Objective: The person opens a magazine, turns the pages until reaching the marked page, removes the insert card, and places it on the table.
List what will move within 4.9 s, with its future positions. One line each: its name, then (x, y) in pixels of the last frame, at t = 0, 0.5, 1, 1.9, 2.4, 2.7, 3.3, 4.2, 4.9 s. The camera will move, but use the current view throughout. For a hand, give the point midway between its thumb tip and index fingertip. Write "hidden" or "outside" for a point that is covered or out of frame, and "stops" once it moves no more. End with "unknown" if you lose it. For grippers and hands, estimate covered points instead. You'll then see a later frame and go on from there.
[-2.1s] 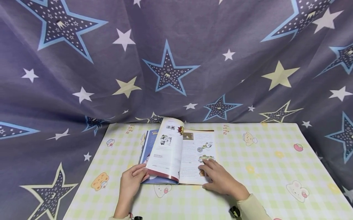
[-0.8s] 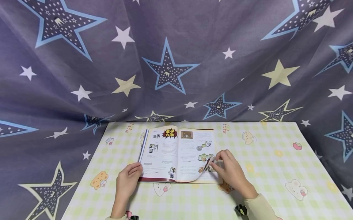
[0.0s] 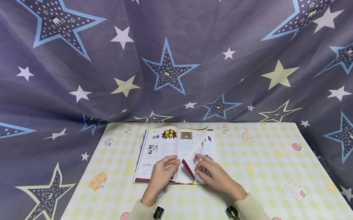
left hand: (174, 158) (176, 160) (154, 163) (137, 166) (140, 165) (150, 162) (170, 157) (151, 163) (135, 166)
right hand: (192, 171) (190, 171) (191, 174) (197, 172) (207, 164) (200, 164) (189, 167) (193, 175) (193, 175)

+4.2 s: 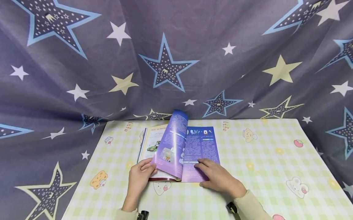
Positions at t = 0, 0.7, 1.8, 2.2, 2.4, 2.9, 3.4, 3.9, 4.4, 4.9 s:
left hand: (151, 162) (135, 165) (140, 163) (149, 161) (153, 160) (165, 157) (174, 161) (144, 165) (134, 164) (132, 164)
right hand: (193, 173) (193, 173) (206, 157) (206, 154) (204, 155) (193, 156) (187, 159) (188, 171) (187, 171) (193, 172)

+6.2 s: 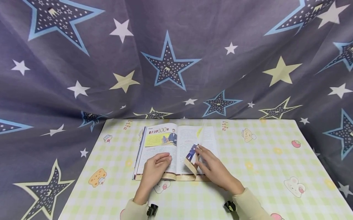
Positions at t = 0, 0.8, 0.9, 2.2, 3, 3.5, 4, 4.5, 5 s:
left hand: (166, 155) (161, 158) (157, 159) (132, 165) (134, 163) (139, 162) (151, 159) (169, 155) (159, 157)
right hand: (192, 155) (185, 161) (185, 162) (181, 171) (189, 173) (205, 158) (197, 154) (184, 158) (185, 160)

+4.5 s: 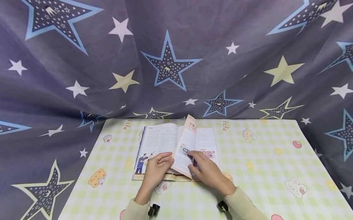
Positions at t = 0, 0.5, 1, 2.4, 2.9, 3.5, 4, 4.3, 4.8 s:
left hand: (169, 156) (159, 157) (131, 164) (141, 161) (157, 158) (169, 160) (146, 163) (130, 165) (130, 163)
right hand: (184, 158) (185, 160) (179, 172) (203, 153) (190, 156) (183, 160) (181, 167) (177, 172) (180, 173)

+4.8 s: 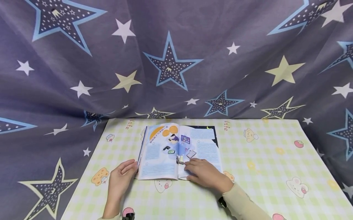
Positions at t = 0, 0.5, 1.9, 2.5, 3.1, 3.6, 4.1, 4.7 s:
left hand: (132, 162) (137, 161) (167, 158) (147, 161) (134, 161) (136, 161) (139, 160) (155, 158)
right hand: (181, 172) (199, 163) (181, 158) (184, 162) (184, 172) (191, 173) (205, 158) (200, 152)

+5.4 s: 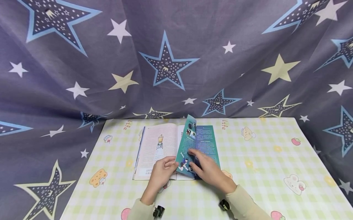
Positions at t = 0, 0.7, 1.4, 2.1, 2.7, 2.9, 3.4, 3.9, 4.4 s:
left hand: (173, 159) (142, 165) (131, 165) (129, 162) (148, 159) (155, 158) (172, 158) (171, 160) (157, 162)
right hand: (185, 155) (187, 163) (188, 170) (203, 160) (199, 152) (195, 153) (185, 157) (184, 156) (186, 159)

